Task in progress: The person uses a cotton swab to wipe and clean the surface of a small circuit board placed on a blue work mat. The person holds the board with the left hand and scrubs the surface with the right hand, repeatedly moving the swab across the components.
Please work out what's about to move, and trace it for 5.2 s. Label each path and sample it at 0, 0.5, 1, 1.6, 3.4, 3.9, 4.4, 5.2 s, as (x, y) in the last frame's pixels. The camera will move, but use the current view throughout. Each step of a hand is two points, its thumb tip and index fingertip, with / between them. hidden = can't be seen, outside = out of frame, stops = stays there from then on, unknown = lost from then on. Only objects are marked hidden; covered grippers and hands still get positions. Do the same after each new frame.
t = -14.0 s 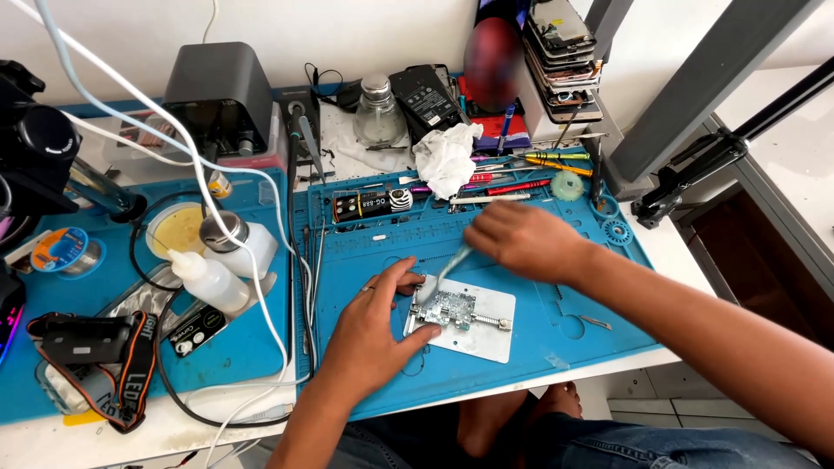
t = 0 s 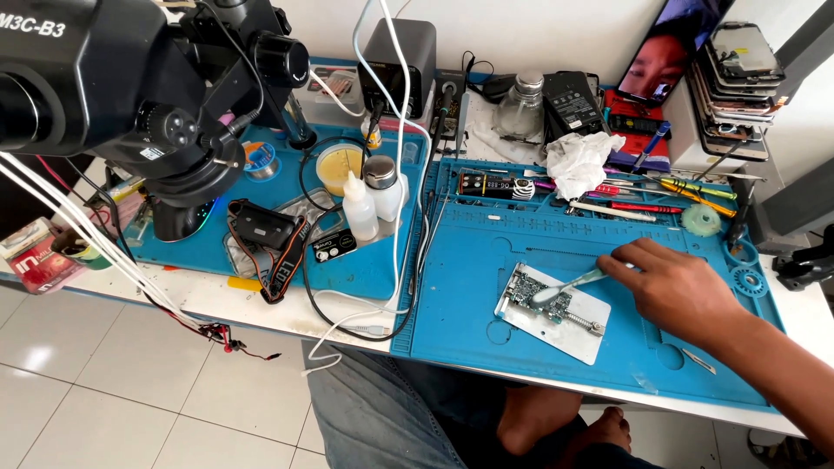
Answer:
light blue toothbrush: (577, 281) (579, 287) (575, 286) (567, 288) (564, 297) (567, 297) (561, 294) (563, 292)
right hand: (650, 276)/(606, 263) (648, 276)/(605, 268) (646, 278)/(605, 266) (638, 278)/(598, 267) (632, 292)/(593, 275) (638, 295)/(598, 277) (632, 294)/(593, 275) (629, 284)/(592, 270)

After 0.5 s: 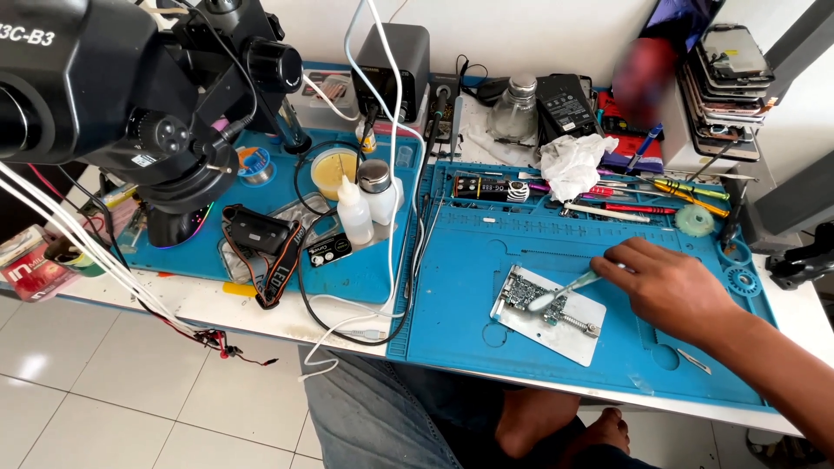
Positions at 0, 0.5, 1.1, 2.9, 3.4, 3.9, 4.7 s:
light blue toothbrush: (573, 285) (569, 284) (562, 287) (560, 296) (562, 296) (556, 293) (558, 290)
left hand: (573, 436)/(602, 423) (582, 424)/(607, 422) outside/(610, 442) (175, 263)/(165, 249) unknown
right hand: (642, 273)/(599, 266) (639, 275)/(599, 264) (632, 275)/(592, 265) (626, 290)/(587, 273) (632, 293)/(593, 275) (626, 291)/(587, 273) (624, 282)/(587, 268)

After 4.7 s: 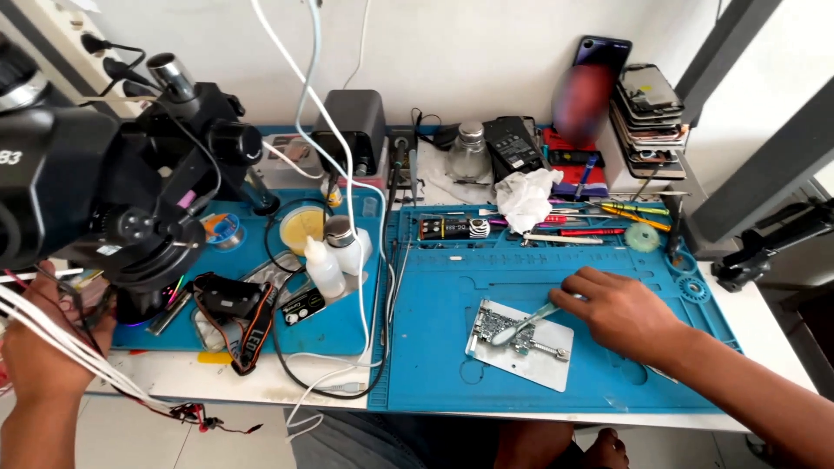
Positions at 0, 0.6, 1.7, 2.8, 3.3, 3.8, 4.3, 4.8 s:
light blue toothbrush: (534, 318) (528, 322) (534, 309) (533, 322) (542, 311) (530, 302) (547, 281) (536, 332)
circuit board in metal holder: (521, 344) (521, 344) (521, 344) (521, 344) (521, 344) (521, 344) (523, 340) (516, 323)
small white stick: hidden hidden outside (106, 316) (104, 321) (104, 321) (104, 321) hidden
left hand: (113, 311)/(44, 261) (84, 311)/(13, 282) outside (110, 329)/(87, 334) (42, 348)/(43, 336) (350, 461)/(338, 434) (505, 367)/(519, 269) (509, 345)/(495, 258)
right hand: (593, 303)/(558, 293) (592, 308)/(556, 295) (594, 299)/(557, 288) (590, 309)/(554, 299) (602, 302)/(564, 290) (576, 292)/(550, 280) (589, 271)/(579, 272) (595, 363)/(565, 321)

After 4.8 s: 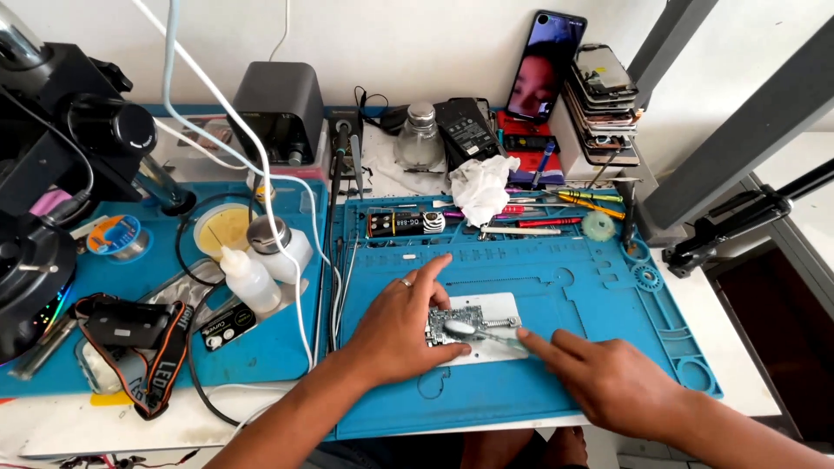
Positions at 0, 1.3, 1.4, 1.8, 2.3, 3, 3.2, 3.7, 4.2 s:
light blue toothbrush: (496, 337) (493, 331) (494, 330) (486, 353) (511, 326) (489, 364) (505, 344) (503, 342) (494, 373)
left hand: (469, 356)/(452, 261) (455, 367)/(452, 269) (457, 362)/(451, 265) (468, 367)/(456, 271) (459, 382)/(467, 280) (463, 386)/(466, 286) stops
right hand: (558, 368)/(527, 325) (540, 388)/(515, 334) (540, 395)/(515, 338) (534, 400)/(507, 349) (546, 393)/(518, 341) (540, 406)/(511, 358) (550, 401)/(522, 349) (549, 409)/(520, 356) (547, 419)/(520, 370)

